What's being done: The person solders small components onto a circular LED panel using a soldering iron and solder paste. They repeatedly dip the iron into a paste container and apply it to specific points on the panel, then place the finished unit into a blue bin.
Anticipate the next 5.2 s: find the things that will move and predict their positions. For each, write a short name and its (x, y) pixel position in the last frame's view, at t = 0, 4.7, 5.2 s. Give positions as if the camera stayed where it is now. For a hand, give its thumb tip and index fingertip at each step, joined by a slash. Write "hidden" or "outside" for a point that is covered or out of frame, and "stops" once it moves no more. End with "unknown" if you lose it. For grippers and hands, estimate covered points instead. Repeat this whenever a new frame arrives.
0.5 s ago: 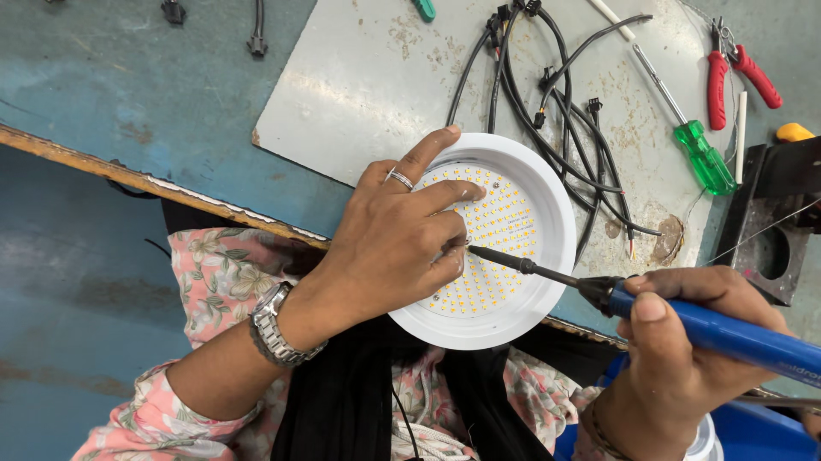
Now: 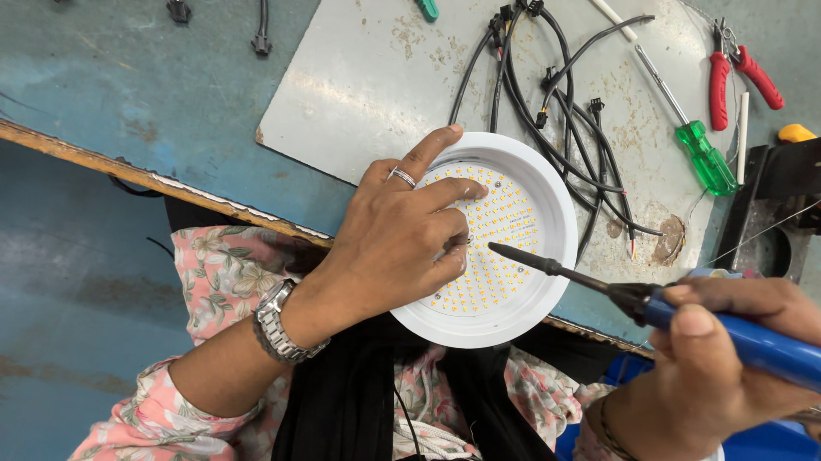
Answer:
blue soldering iron: (686, 320) outside outside
right hand: (687, 301)/(695, 307) outside (795, 374)/(804, 341)

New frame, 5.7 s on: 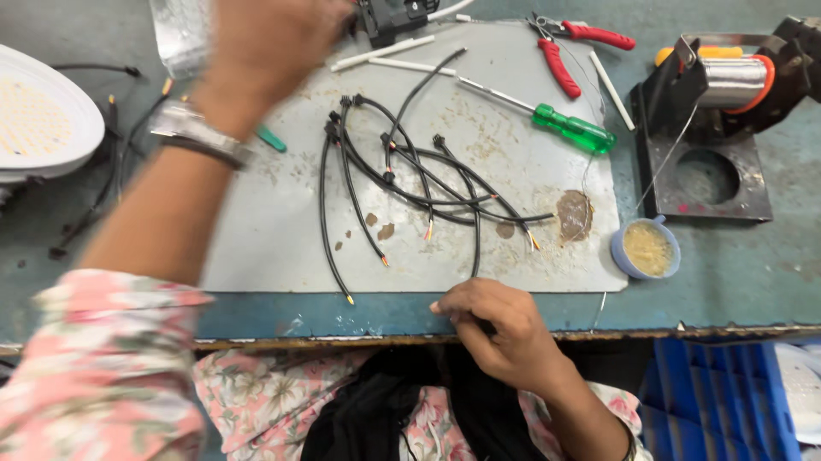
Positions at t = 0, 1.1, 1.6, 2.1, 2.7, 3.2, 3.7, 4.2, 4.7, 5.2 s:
round white LED panel: (818, 394) (818, 394) (818, 387) outside outside (475, 276) (446, 237) (444, 244) (454, 257) (460, 264)
green-handled screwdriver: (536, 113) (536, 113) (536, 113) (536, 113) (536, 113) (684, 119) (627, 200) (576, 271) (575, 278) (582, 285)
right hand: (467, 321)/(449, 312) outside outside outside outside (699, 139)/(702, 115) (634, 138)/(624, 99) (622, 297)/(576, 269) (630, 306)/(572, 280) (632, 309)/(572, 287)

